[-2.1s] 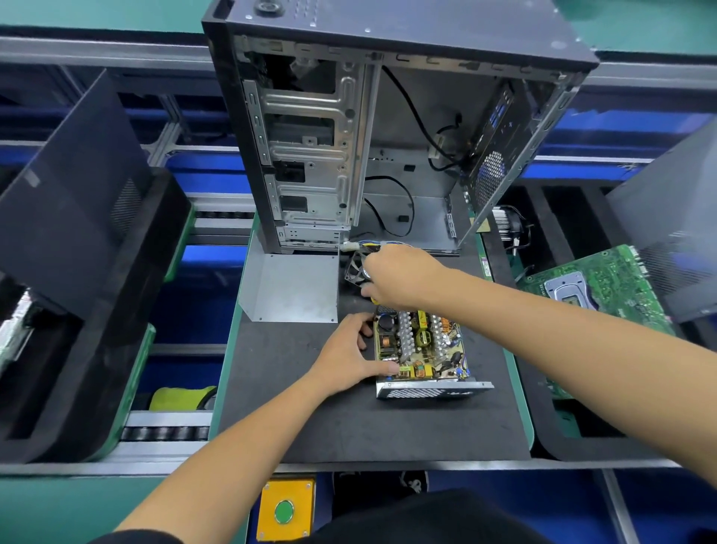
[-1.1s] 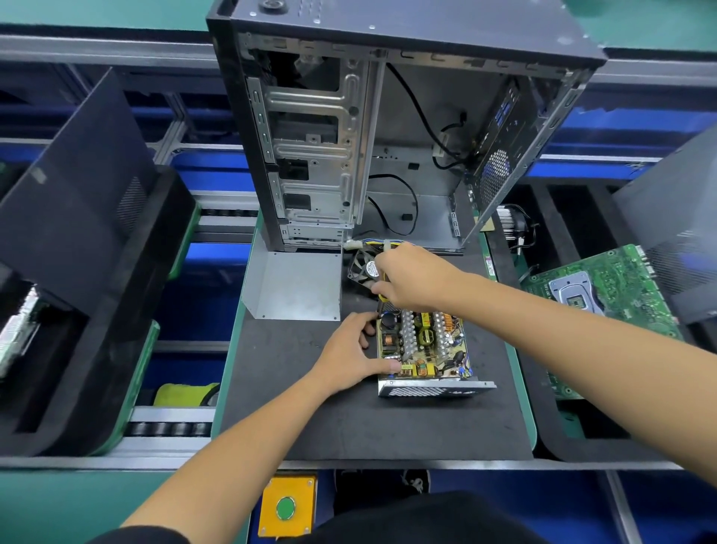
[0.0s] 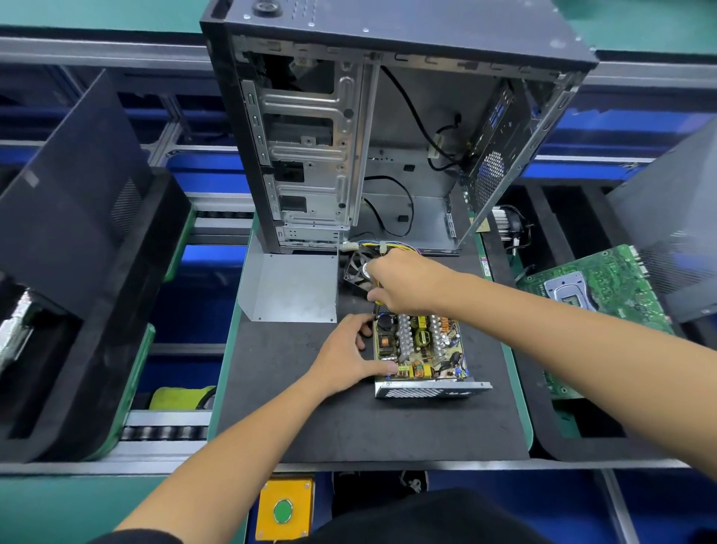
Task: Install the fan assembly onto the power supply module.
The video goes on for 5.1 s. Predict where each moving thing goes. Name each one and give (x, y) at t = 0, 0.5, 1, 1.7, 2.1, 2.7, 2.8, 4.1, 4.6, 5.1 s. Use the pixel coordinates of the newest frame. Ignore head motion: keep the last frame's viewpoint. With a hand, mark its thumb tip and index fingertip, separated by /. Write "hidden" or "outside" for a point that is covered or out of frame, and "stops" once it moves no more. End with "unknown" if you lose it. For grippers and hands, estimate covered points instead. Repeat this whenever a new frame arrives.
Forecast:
yellow and black screwdriver: (379, 301) hidden hidden (377, 302) (378, 303) (383, 299) (387, 288) (425, 270) (392, 284) (384, 284)
left hand: (401, 364)/(378, 311) (401, 364)/(377, 313) (400, 366)/(377, 314) (400, 367)/(374, 313) (401, 365)/(374, 313) (400, 366)/(375, 310) (401, 366)/(376, 310) (402, 374)/(377, 313) (373, 331)/(370, 317) (372, 322)/(372, 319)
right hand: (371, 288)/(387, 285) (370, 282)/(379, 285) (384, 286)/(383, 287) (371, 281)/(379, 281) (380, 277)/(391, 284) (371, 279)/(396, 281) (378, 271)/(403, 274) (414, 260)/(430, 268) (378, 281)/(393, 279) (371, 282)/(383, 278)

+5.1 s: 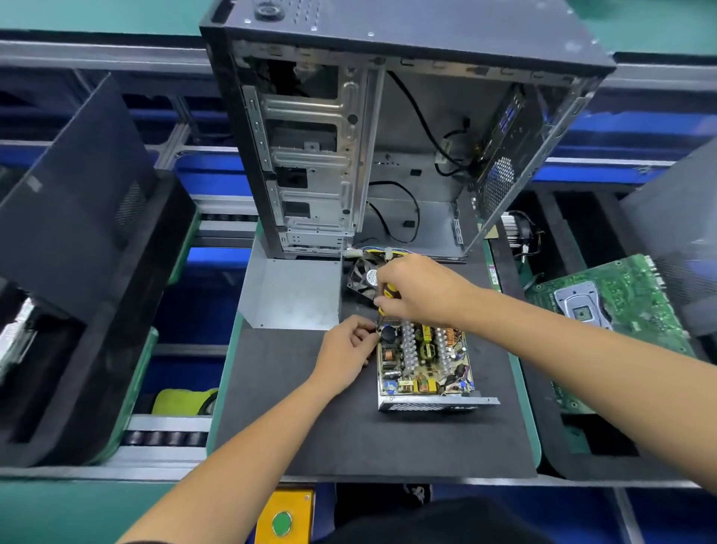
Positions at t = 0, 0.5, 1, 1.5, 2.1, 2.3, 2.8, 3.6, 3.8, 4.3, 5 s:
yellow and black screwdriver: (388, 295) (388, 297) (389, 318) (408, 298) (397, 302) (401, 295) (408, 285) (412, 280) stops
left hand: (375, 332)/(375, 328) (374, 331)/(376, 330) (375, 331)/(378, 329) (376, 330)/(384, 327) (371, 332)/(375, 327) (372, 336)/(380, 327) (404, 389)/(388, 319) (402, 376)/(397, 314) (405, 376)/(398, 315) (394, 343)/(397, 318) (373, 327)/(381, 324)
right hand: (374, 292)/(387, 289) (373, 299)/(393, 297) (377, 320)/(388, 309) (392, 296)/(399, 294) (382, 303)/(392, 298) (385, 301)/(393, 293) (389, 297)/(402, 284) (394, 280)/(413, 280) (393, 285)/(410, 284) (395, 286)/(407, 283) (394, 284)/(404, 280)

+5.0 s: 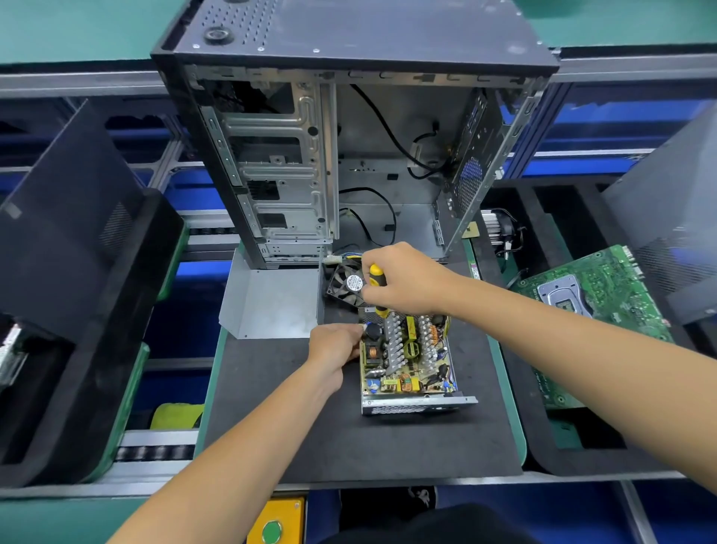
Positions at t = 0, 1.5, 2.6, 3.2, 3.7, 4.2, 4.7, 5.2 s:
yellow and black screwdriver: (379, 282) (379, 285) (376, 302) (381, 298) (380, 306) (382, 299) (390, 293) (389, 290)
left hand: (355, 332)/(361, 328) (354, 332)/(363, 327) (356, 336)/(367, 328) (355, 332)/(364, 332) (354, 335)/(363, 332) (354, 330)/(363, 332) (356, 329)/(355, 344) (354, 343)/(364, 339)
right hand: (365, 289)/(376, 284) (359, 286)/(373, 290) (363, 286)/(381, 285) (392, 295)/(381, 296) (389, 300)/(379, 298) (394, 289)/(384, 291) (402, 284)/(390, 287) (393, 283)/(386, 287)

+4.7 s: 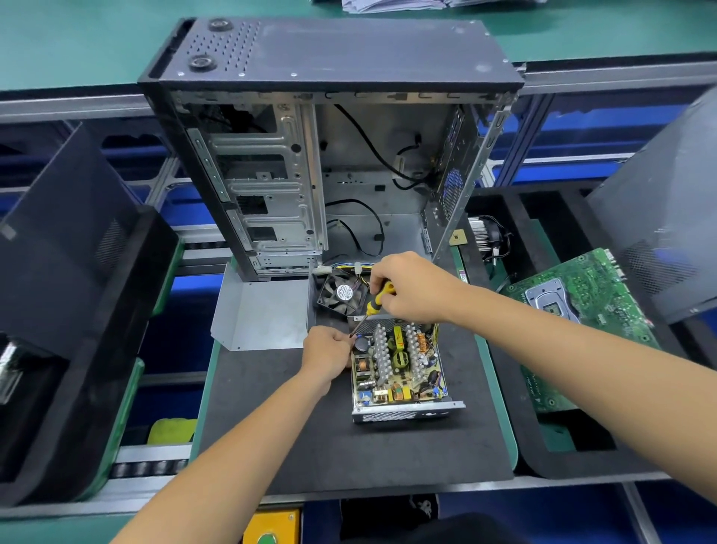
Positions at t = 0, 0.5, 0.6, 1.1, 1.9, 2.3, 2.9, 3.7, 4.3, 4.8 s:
yellow and black screwdriver: (376, 302) (375, 298) (368, 303) (362, 310) (367, 298) (365, 296) (362, 290) (373, 285) (375, 285) (378, 278)
left hand: (347, 338)/(346, 352) (345, 352)/(354, 347) (345, 354)/(354, 344) (351, 350)/(353, 339) (342, 347)/(354, 338) (344, 332)/(349, 320) (345, 323)/(343, 326) (343, 325)/(352, 321) (339, 317)/(350, 317) (343, 309)/(352, 311)
right hand: (387, 292)/(376, 295) (378, 292)/(371, 295) (372, 300)/(368, 302) (372, 302)/(369, 306) (372, 290)/(365, 295) (371, 288)/(363, 290) (369, 281)/(363, 281) (376, 280)/(373, 279) (379, 279)/(376, 279) (376, 274)/(376, 274)

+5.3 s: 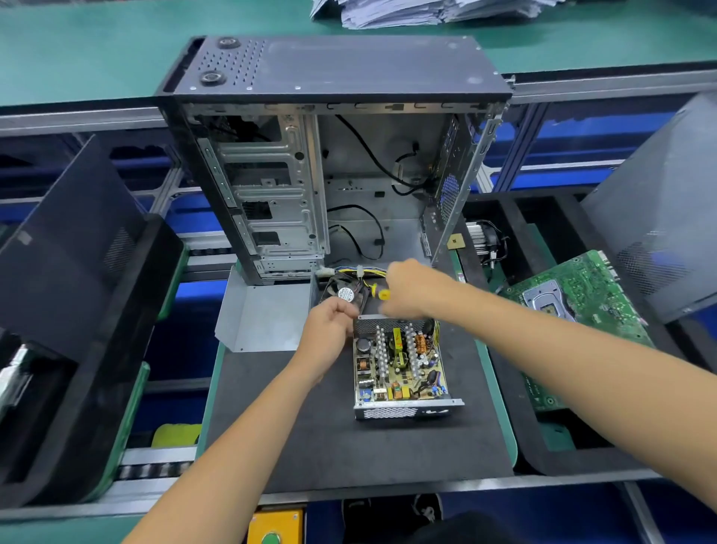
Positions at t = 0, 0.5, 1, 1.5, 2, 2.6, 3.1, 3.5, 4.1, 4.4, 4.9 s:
yellow and black screwdriver: (380, 293) (397, 343) (403, 332) (403, 333) (453, 302) (465, 335) (418, 331) (405, 335) (411, 337) (391, 278) (383, 251)
left hand: (342, 324)/(356, 320) (347, 352)/(347, 341) (354, 341)/(362, 333) (354, 338)/(367, 332) (353, 339)/(366, 333) (353, 341)/(370, 334) (356, 340)/(370, 332) (353, 340)/(367, 332) (355, 348)/(363, 331) (327, 356)/(347, 357) (349, 327)/(350, 319)
right hand: (387, 298)/(401, 295) (414, 342)/(416, 343) (415, 338)/(419, 341) (410, 334)/(425, 343) (453, 310)/(472, 310) (432, 332)/(441, 338) (404, 345)/(433, 341) (411, 346)/(427, 343) (404, 339)/(426, 346) (389, 290)/(414, 290) (367, 233)/(384, 256)

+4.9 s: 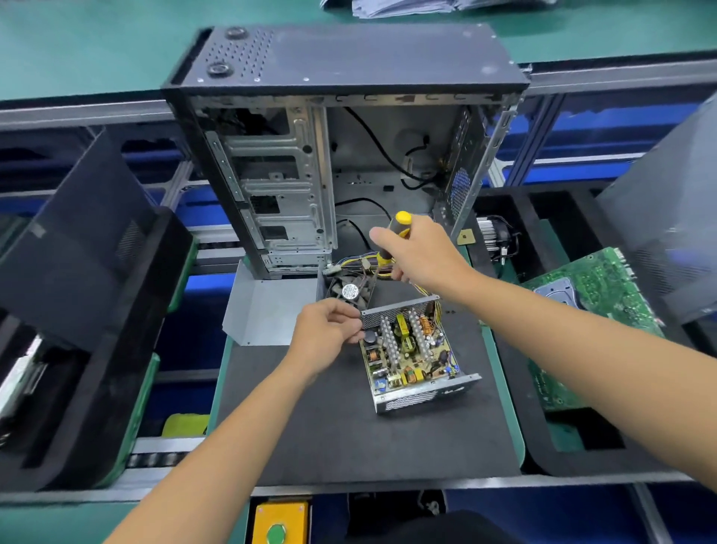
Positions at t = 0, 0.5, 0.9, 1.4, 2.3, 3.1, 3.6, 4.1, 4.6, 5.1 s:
yellow and black screwdriver: (390, 247) (379, 265) (374, 257) (371, 258) (366, 324) (371, 360) (383, 365) (368, 352) (362, 351) (368, 334)
left hand: (355, 324)/(356, 316) (362, 318)/(361, 309) (353, 309)/(354, 301) (345, 305)/(346, 297) (378, 372)/(373, 356) (379, 390)/(365, 389) (375, 392)/(372, 394) (371, 389)/(371, 386) (370, 390)/(371, 387) (376, 389)/(370, 380)
right hand: (374, 229)/(391, 253) (366, 257)/(378, 263) (364, 250)/(375, 255) (360, 251)/(373, 257) (352, 329)/(366, 327) (356, 370)/(366, 365) (368, 381)/(372, 375) (360, 367)/(362, 361) (353, 366)/(357, 360) (356, 351)/(361, 345)

